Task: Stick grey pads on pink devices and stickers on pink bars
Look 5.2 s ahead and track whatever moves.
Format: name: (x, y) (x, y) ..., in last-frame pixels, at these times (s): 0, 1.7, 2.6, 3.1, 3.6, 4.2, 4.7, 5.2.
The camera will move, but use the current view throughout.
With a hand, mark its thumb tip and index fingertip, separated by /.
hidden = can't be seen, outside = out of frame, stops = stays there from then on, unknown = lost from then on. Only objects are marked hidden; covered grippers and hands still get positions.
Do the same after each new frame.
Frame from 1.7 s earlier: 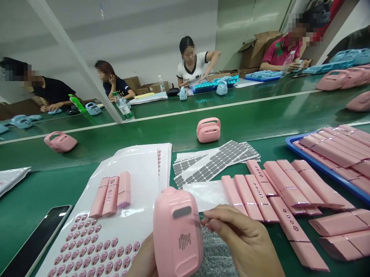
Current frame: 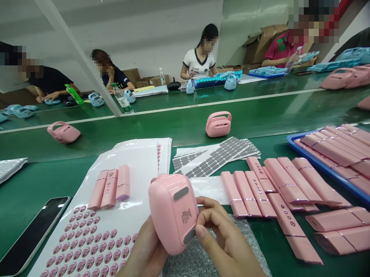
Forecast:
pink speaker device with handle: (173, 212) (188, 136) stops
pink bar with buttons: (123, 182) (123, 182) (112, 185) (50, 239) outside outside outside outside
left hand: (174, 204)/(180, 199) (181, 124)/(176, 120) (122, 193)/(134, 191) (67, 213)/(92, 198) (58, 256)/(75, 239) outside/(55, 259) (30, 276)/(55, 260) (28, 274)/(58, 258)
right hand: (196, 219)/(196, 232) (243, 216)/(240, 204) unknown

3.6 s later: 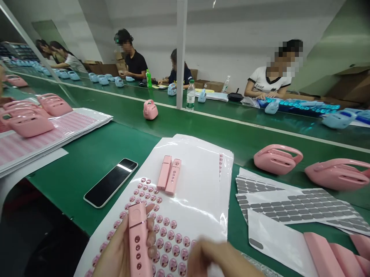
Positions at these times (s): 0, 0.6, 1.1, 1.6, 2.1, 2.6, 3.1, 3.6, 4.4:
pink bar with buttons: (139, 242) (115, 255) (114, 253) (115, 254) (135, 263) (140, 271) (143, 273) (146, 269) (137, 179)
round pink sticker: hidden hidden hidden (140, 184) (148, 226) (155, 232) (159, 233) (160, 232) (149, 160)
left hand: (138, 218)/(146, 209) (118, 227)/(130, 217) (117, 223)/(130, 218) (119, 220)/(134, 218) (145, 222)/(158, 229) (153, 226)/(163, 230) (155, 226)/(166, 235) (156, 226)/(164, 235) (148, 162)/(146, 163)
right hand: (192, 240)/(186, 233) (155, 179)/(146, 175) (153, 178)/(147, 173) (146, 180)/(145, 174) (157, 215)/(155, 210) (165, 222)/(159, 216) (170, 221)/(161, 219) (168, 223)/(162, 215) (177, 220)/(171, 203)

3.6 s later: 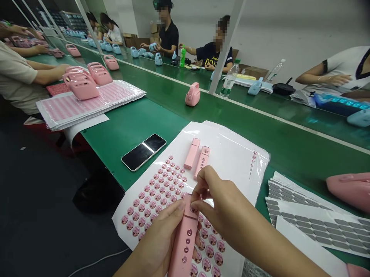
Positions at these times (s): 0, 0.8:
pink bar with buttons: (186, 235) (171, 155)
round pink sticker: (194, 208) (180, 140)
left hand: (187, 201)/(193, 212) (181, 142)/(176, 142)
right hand: (201, 203)/(199, 194) (201, 202)/(198, 185)

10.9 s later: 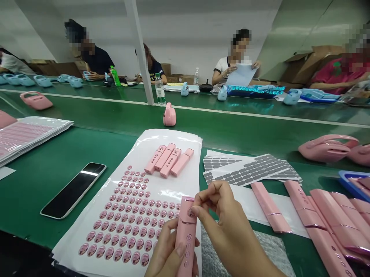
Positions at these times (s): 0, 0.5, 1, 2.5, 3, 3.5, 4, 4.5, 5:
pink bar with buttons: hidden hidden (181, 235) (207, 177) stops
pink bar with buttons: (270, 206) (270, 206) (270, 206) (272, 232) (189, 239) (198, 244) (202, 245) (202, 244) (194, 229)
round pink sticker: (191, 213) (195, 216) (190, 205) hidden hidden hidden hidden hidden hidden
round pink sticker: hidden hidden hidden hidden (207, 215) (209, 219) (209, 218) (210, 219) (200, 203)
right hand: (199, 205)/(204, 199) (205, 211)/(206, 206) (204, 201)/(206, 197) unknown

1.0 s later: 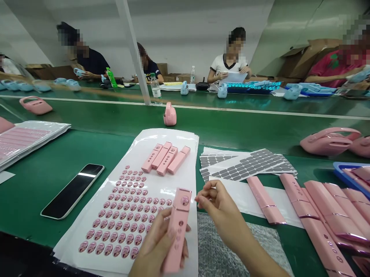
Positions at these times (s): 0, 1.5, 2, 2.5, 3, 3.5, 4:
pink bar with buttons: (177, 229) (203, 173) stops
pink bar with buttons: (265, 200) (261, 221) (184, 232) (193, 237) (196, 238) (197, 237) (188, 222)
round pink sticker: hidden hidden (200, 209) (202, 212) (203, 212) (203, 212) (195, 198)
left hand: (177, 220)/(178, 209) (283, 234)/(263, 208) (178, 210)/(192, 231) (189, 216)/(183, 214) (192, 216)/(186, 214) (194, 216)/(185, 213) (185, 205)/(182, 199)

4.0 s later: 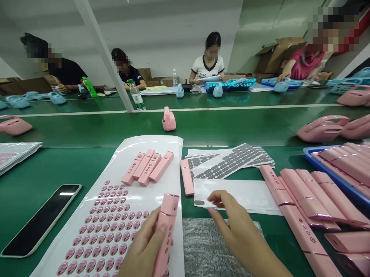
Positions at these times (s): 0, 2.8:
pink bar with buttons: (165, 234) (160, 179)
pink bar with buttons: (305, 238) (169, 252)
left hand: (163, 215)/(163, 207) (156, 241)/outside
right hand: (213, 203)/(210, 201) (170, 214)/(176, 208)

